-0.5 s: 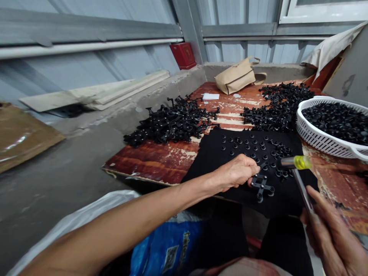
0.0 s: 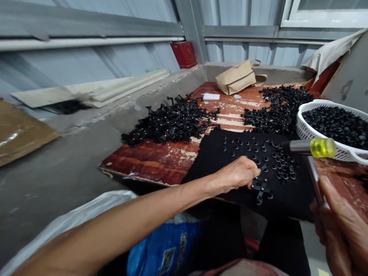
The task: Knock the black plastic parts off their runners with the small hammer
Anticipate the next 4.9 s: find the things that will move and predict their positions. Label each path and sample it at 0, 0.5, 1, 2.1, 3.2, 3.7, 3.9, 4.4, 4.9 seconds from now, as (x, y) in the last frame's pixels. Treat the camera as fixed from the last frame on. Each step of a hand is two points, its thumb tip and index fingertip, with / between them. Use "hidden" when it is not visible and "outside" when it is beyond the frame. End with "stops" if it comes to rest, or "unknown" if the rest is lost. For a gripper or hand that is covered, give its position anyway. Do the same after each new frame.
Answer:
small hammer with yellow tip: (301, 182) (302, 178) (303, 175) (321, 203) hidden hidden hidden (309, 188) (324, 181)
black plastic cross-shaped runner: (262, 189) (261, 188) (268, 219) (275, 210) (276, 188) (277, 189) (276, 189) (274, 190) (273, 190)
left hand: (260, 173)/(251, 184) (260, 172)/(251, 184) (271, 205)/(263, 215) (276, 193)/(274, 212) (281, 174)/(273, 187) (280, 174)/(272, 186) (280, 175)/(272, 186) (277, 177)/(268, 186) (277, 178)/(264, 181)

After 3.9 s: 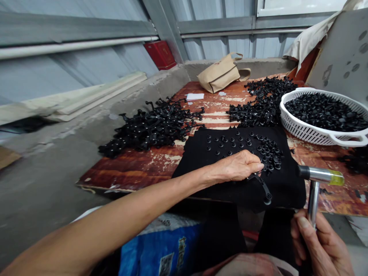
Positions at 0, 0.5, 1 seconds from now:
small hammer with yellow tip: hidden (293, 176) (305, 168)
left hand: (263, 167)/(257, 180) (261, 170)/(252, 181) (261, 171)/(247, 175)

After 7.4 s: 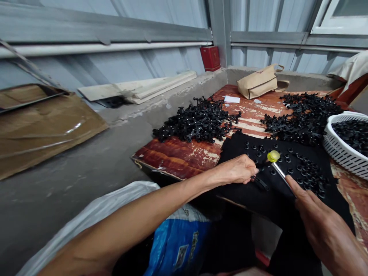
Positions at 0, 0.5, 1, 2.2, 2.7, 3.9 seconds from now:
small hammer with yellow tip: (281, 172) (278, 175) (302, 179) (290, 175) (292, 154) (297, 173)
black plastic cross-shaped runner: (258, 181) (259, 181) (251, 156) (250, 158) (251, 158) (249, 171)
left hand: (258, 171)/(248, 181) (260, 174)/(249, 183) (249, 154)/(245, 158) (247, 156)/(244, 160) (247, 156)/(243, 161) (245, 166)/(242, 175)
right hand: (301, 214)/(291, 183) (294, 211)/(287, 181) (306, 210)/(306, 188) (300, 207)/(298, 181) (294, 195)/(289, 163) (297, 216)/(295, 182)

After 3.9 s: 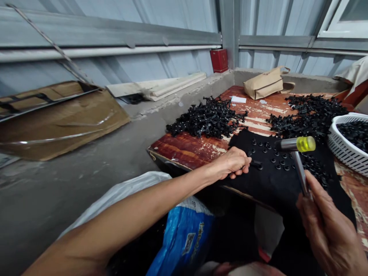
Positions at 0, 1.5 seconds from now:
left hand: (251, 160)/(247, 168) (290, 153)/(287, 154)

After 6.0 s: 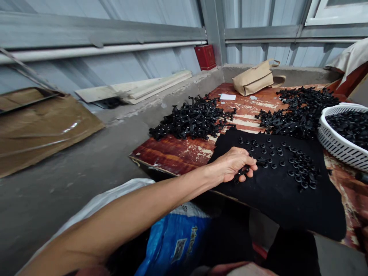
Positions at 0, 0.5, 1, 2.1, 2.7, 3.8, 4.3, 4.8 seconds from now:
small hammer with yellow tip: hidden hidden hidden (296, 165) (311, 172) hidden hidden (283, 154)
black plastic cross-shaped runner: (250, 167) (249, 168) (250, 168) (249, 168) (256, 169) stops
left hand: (256, 162)/(251, 162) (255, 163)/(250, 162) (254, 164)/(251, 163) (254, 166)/(251, 166) (254, 161)/(248, 170) (256, 161)/(249, 169) (255, 161)/(246, 167) (254, 161)/(246, 166)

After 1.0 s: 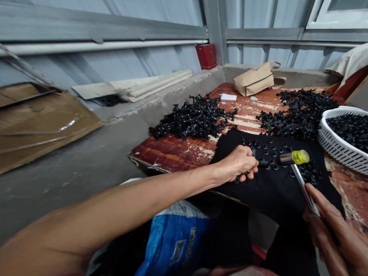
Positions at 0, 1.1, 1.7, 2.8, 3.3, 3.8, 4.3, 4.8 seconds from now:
small hammer with yellow tip: hidden (299, 167) (314, 174) hidden hidden (287, 156) (281, 162) (290, 160)
black plastic cross-shaped runner: (252, 169) (251, 169) (258, 170) (260, 171) (260, 171) (259, 171) (258, 172) (280, 192)
left hand: (256, 165)/(253, 164) (256, 167)/(253, 167) (256, 162)/(250, 171) (258, 162)/(251, 170) (257, 162)/(249, 168) (257, 162)/(248, 167) (256, 163)/(249, 170) (272, 193)/(265, 199)

